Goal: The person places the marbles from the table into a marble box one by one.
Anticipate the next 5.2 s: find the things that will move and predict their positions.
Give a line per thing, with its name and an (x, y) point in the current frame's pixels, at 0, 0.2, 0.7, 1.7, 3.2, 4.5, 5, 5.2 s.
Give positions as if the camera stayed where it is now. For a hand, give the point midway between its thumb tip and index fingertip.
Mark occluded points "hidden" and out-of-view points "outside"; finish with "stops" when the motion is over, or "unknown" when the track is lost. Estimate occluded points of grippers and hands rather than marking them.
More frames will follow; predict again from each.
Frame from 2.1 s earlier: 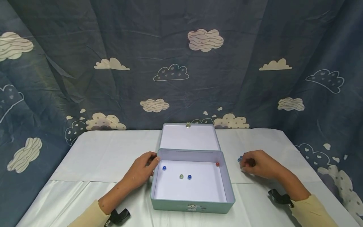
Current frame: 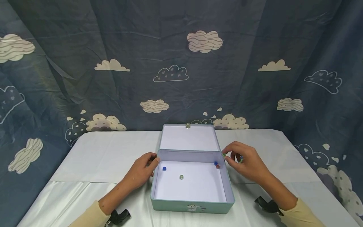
green glass marble: (225, 155) (222, 155) (200, 172) stops
yellow-green glass marble: hidden hidden hidden hidden (241, 162) (223, 155) (220, 161) (221, 163)
right hand: (228, 155) (227, 155) (226, 155) (245, 159) (243, 162) (228, 156) (225, 162) (225, 165)

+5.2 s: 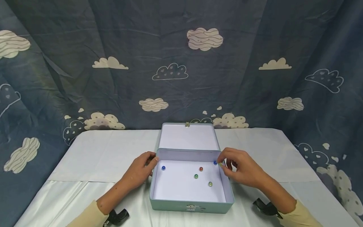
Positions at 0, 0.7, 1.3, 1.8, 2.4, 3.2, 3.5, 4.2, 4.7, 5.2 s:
green glass marble: hidden hidden hidden (242, 160) (241, 161) (238, 158) (235, 157) (224, 161) (217, 167) (215, 169)
right hand: (225, 165) (236, 154) (245, 156) (245, 160) (245, 162) (243, 157) (239, 157) (229, 161) (223, 168) (221, 170)

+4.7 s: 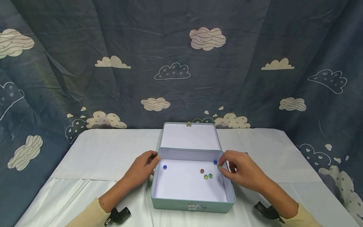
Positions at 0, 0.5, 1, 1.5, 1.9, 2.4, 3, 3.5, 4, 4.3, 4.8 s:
green glass marble: (219, 167) (217, 169) (206, 180) stops
light blue glass marble: (240, 160) (240, 160) (240, 160) (240, 160) (240, 160) (240, 160) (238, 160) (238, 161) (234, 157) (232, 157) (227, 160)
right hand: (224, 168) (222, 170) (224, 166) (233, 157) (238, 154) (243, 153) (242, 160) (242, 161) (239, 157) (235, 158) (231, 160)

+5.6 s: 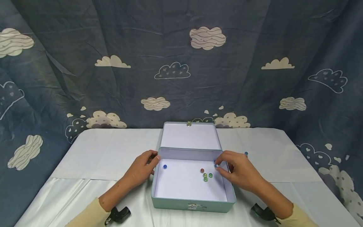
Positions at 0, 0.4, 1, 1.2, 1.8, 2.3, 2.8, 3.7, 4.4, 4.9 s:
light blue glass marble: (216, 166) (193, 170) stops
light blue glass marble: (246, 154) (246, 154) (246, 154) (246, 154) (246, 154) (246, 154) (246, 154) (241, 149) (228, 157) (220, 163)
right hand: (221, 167) (220, 168) (228, 158) (233, 155) (243, 150) (252, 148) (251, 153) (244, 150) (232, 158) (225, 164)

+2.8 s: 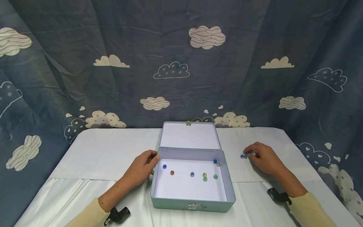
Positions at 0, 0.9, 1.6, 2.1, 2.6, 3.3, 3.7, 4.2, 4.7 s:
light blue glass marble: (246, 153) (240, 149) (228, 157) (220, 163) (216, 167) (207, 177) (199, 185) stops
right hand: (251, 153) (244, 149) (232, 158) (225, 163) (221, 168) (219, 172) (225, 161) (241, 149) (248, 148)

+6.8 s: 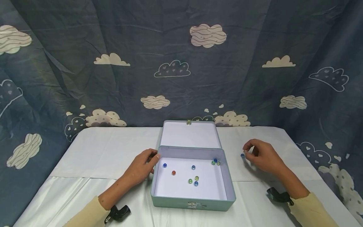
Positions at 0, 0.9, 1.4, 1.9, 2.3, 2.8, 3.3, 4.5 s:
clear glass marble: (245, 151) (231, 152) (221, 160) (212, 168) (207, 174) (205, 173) (202, 174) (183, 190)
right hand: (249, 151) (235, 152) (226, 160) (217, 168) (212, 175) (210, 174) (207, 174) (233, 149)

